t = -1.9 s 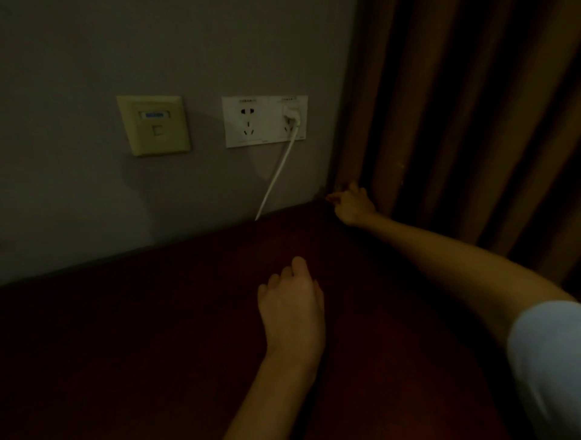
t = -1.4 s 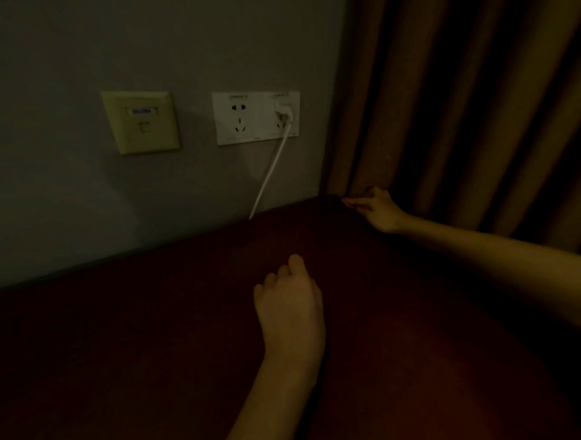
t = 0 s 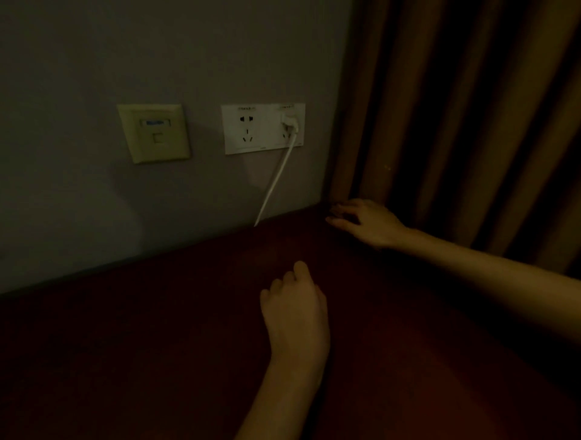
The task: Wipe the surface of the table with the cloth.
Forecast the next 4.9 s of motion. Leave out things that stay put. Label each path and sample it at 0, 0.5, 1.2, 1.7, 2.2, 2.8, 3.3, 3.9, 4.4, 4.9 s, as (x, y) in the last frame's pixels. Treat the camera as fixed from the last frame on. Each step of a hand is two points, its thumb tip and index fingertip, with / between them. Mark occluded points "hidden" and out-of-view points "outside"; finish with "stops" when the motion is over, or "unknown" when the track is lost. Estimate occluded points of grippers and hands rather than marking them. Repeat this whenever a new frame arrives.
small pink-purple cloth: (343, 214) (317, 238) (380, 235) (405, 257) (398, 286) (426, 297) (470, 278) (476, 325) (510, 364) (492, 349)
left hand: (317, 274)/(311, 269) (315, 272)/(311, 271) (318, 274)/(312, 275) (318, 276)/(311, 278) (316, 277)/(311, 281) (316, 288)/(309, 294) (314, 280)/(307, 288) (316, 282)/(307, 291) (436, 384)/(428, 390) (435, 382)/(429, 389)
right hand: (333, 218)/(336, 208) (323, 243)/(308, 229) (377, 235)/(368, 233) (404, 261)/(402, 263) (390, 278)/(388, 292) (425, 312)/(414, 300) (476, 284)/(439, 269) (455, 358)/(427, 304) (490, 403)/(457, 342) (474, 370)/(449, 320)

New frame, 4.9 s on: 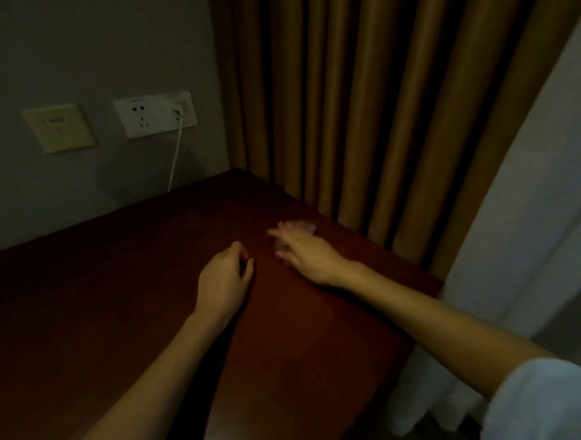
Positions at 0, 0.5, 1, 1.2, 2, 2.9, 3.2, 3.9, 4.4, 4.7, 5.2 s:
small pink-purple cloth: (293, 238) (322, 219) (359, 237) (327, 260) (432, 278) outside (352, 278) (234, 222) (238, 213) (62, 437) outside
left hand: (252, 257)/(247, 260) (257, 254)/(249, 261) (285, 265)/(277, 273) (286, 271)/(279, 279) (288, 269)/(280, 279) (178, 344)/(160, 360) (138, 368)/(127, 388) (52, 328)/(42, 340) outside outside outside
right hand: (280, 249)/(273, 227) (305, 225)/(303, 209) (345, 240)/(340, 225) (313, 272)/(303, 247) (421, 281)/(412, 263) outside (341, 298)/(339, 272) (222, 231)/(223, 213) (233, 223)/(230, 209) outside/(36, 430) outside

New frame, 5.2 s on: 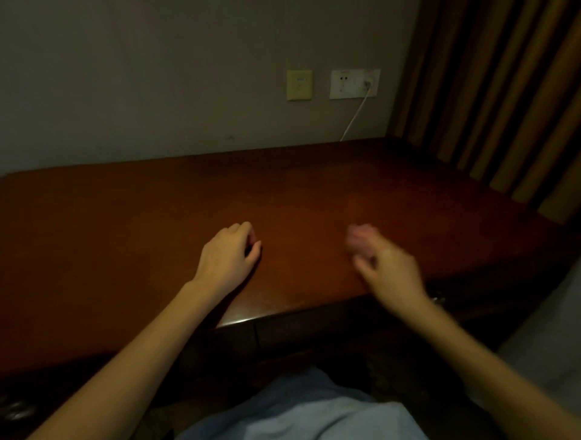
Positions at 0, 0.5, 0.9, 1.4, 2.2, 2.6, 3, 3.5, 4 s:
small pink-purple cloth: (360, 241) (323, 193) (155, 309) (98, 253) outside outside outside outside outside
left hand: (261, 239)/(254, 240) (157, 258)/(149, 265) (82, 265)/(75, 274) (51, 260)/(43, 269) outside outside outside outside outside
right hand: (355, 257)/(351, 229) (315, 200)/(316, 193) (165, 325)/(136, 305) (100, 269)/(79, 251) (16, 296)/outside outside outside outside outside

